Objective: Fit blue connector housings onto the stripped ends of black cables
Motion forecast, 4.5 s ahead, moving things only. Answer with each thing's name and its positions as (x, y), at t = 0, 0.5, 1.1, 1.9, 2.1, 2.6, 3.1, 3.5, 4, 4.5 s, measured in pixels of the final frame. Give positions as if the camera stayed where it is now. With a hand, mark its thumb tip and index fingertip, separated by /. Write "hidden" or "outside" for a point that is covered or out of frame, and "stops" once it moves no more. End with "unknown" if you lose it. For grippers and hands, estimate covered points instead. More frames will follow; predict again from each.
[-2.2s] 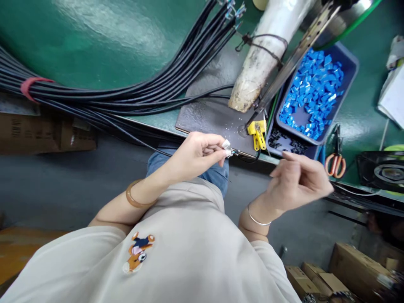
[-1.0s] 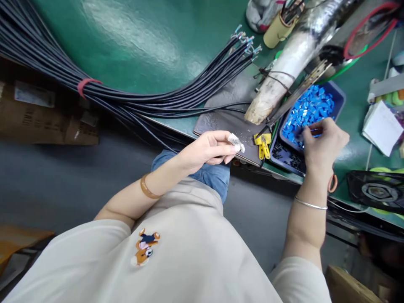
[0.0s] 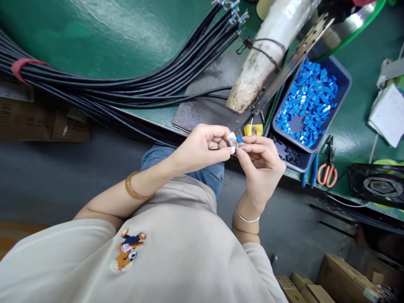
black cable with stripped end: (145, 143) (143, 143) (152, 137) (153, 137) (152, 136) (151, 137) (151, 136) stops
small blue connector: (239, 140) (239, 141) (241, 135) (243, 131) (242, 131) (241, 133) (245, 133) (242, 131) stops
left hand: (234, 154)/(232, 152) (231, 150)/(226, 151) (235, 139)/(230, 143) (236, 134)/(233, 137) (235, 136)/(232, 138) (233, 146)/(230, 147) (234, 138)/(228, 142) (238, 136)/(231, 138) stops
right hand: (238, 149)/(240, 149) (240, 151)/(239, 150) (243, 149)/(244, 151) (242, 144)/(244, 147) (241, 144)/(243, 148) (239, 148)/(239, 144) (248, 146)/(250, 145) (241, 146)/(243, 148) (240, 143)/(242, 146) (241, 143)/(241, 144)

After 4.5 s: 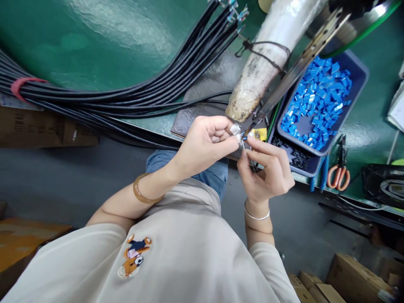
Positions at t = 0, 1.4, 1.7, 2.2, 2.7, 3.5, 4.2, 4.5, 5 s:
black cable with stripped end: (149, 147) (148, 146) (145, 148) (145, 148) (147, 147) (149, 147) (147, 144) (146, 143) (137, 144)
thin silver solder wire: (254, 133) (254, 134) (252, 136) (252, 138) (253, 132) (254, 130) (255, 132) (254, 132) (286, 158)
small blue connector: (244, 138) (246, 142) (241, 147) (240, 147) (244, 141) (244, 141) (246, 141) (242, 144) (226, 211)
left hand: (238, 143)/(233, 146) (237, 146)/(231, 147) (236, 150)/(229, 153) (235, 150)/(228, 154) (234, 145)/(231, 149) (235, 146)/(231, 149) (236, 146)/(231, 150) (236, 148)/(231, 152) (214, 198)/(209, 204)
right hand: (242, 151)/(243, 154) (241, 156)/(243, 160) (243, 157)/(245, 160) (241, 157)/(243, 157) (243, 152)/(244, 152) (244, 150)/(244, 151) (243, 148)/(245, 149) (240, 151)/(243, 156) (314, 204)/(305, 195)

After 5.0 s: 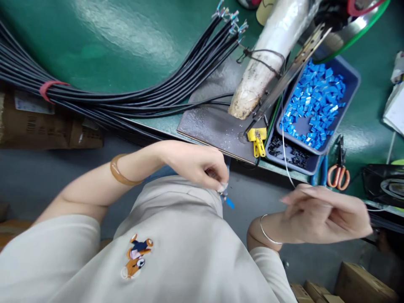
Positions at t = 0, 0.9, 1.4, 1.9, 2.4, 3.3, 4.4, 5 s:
black cable with stripped end: (148, 139) (151, 149) (157, 146) (155, 145) (159, 144) (158, 142) stops
thin silver solder wire: (285, 151) (255, 134) (255, 134) (257, 149) (258, 125) (257, 128) (252, 139) (254, 134)
small blue connector: (230, 203) (239, 154) (246, 150) (242, 148) (245, 137) (247, 142) (242, 145) (246, 146)
left hand: (218, 191)/(213, 196) (232, 159)/(227, 159) (232, 158)/(228, 161) (238, 153)/(233, 153) (243, 140)/(234, 143) (238, 144)/(232, 147) (233, 152)/(226, 155) (235, 158)/(236, 157)
right hand: (312, 192)/(303, 184) (246, 153)/(242, 149) (241, 155)/(243, 157) (275, 161)/(289, 151) (246, 151)/(246, 150) (247, 149)/(247, 149) (238, 157)/(237, 147) (242, 152)/(244, 156)

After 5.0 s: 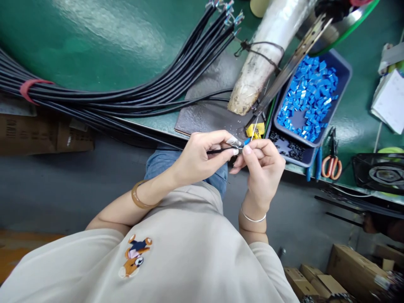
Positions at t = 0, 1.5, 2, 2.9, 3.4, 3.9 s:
black cable with stripped end: (155, 141) (162, 140) (161, 139) (136, 144) (140, 136) (142, 135)
thin silver solder wire: (254, 130) (259, 121) (260, 121) (264, 147) (260, 132) (259, 124)
small blue connector: (247, 142) (249, 131) (247, 133) (246, 140) (245, 143) (249, 135)
left hand: (236, 154)/(237, 153) (244, 134)/(235, 139) (244, 135)/(237, 140) (240, 166)/(229, 159) (248, 145)/(235, 150) (251, 137)/(237, 141)
right hand: (243, 148)/(245, 152) (247, 145)/(248, 147) (247, 145)/(247, 147) (242, 169)/(240, 169) (248, 148)/(247, 149) (247, 144)/(246, 147)

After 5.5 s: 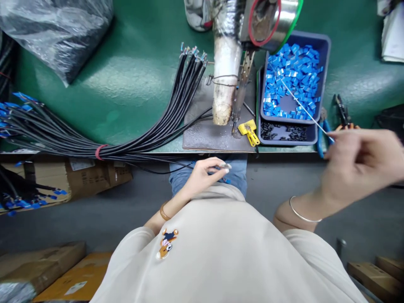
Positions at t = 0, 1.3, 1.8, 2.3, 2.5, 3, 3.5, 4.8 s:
thin silver solder wire: (306, 111) (268, 130) (242, 125) (238, 132) (237, 132) (243, 133) (237, 134) (239, 133)
left hand: (228, 171)/(228, 170) (243, 175)/(245, 177) (232, 149)/(228, 157) (237, 153)/(230, 158) (236, 151)/(228, 157) (228, 146)/(224, 142) (239, 149)/(234, 151) (237, 153)/(233, 152)
right hand: (333, 127)/(322, 134) (286, 138)/(292, 131) (240, 149)/(239, 146) (235, 150)/(236, 151) (235, 149)/(235, 152) (250, 144)/(249, 140) (239, 145)/(238, 146) (239, 148)/(238, 148)

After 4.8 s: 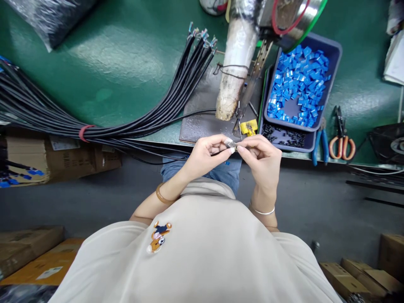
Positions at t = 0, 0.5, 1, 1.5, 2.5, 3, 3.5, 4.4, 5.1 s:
thin silver solder wire: (240, 131) (242, 133) (238, 136) (241, 135) (242, 135) (242, 135) (275, 140) (303, 97) (246, 135)
left hand: (236, 152)/(231, 150) (235, 158)/(232, 159) (235, 156)/(225, 164) (234, 160)/(227, 163) (237, 156)/(229, 159) (235, 154)/(232, 154) (235, 192)/(232, 199) (226, 145)/(225, 144) (236, 144)/(230, 148)
right hand: (238, 147)/(237, 147) (238, 155)/(235, 153) (235, 150)/(234, 150) (237, 152)/(234, 153) (239, 152)/(239, 153) (240, 149)/(240, 152) (278, 175)/(278, 162) (302, 109)/(306, 111) (244, 150)/(243, 148)

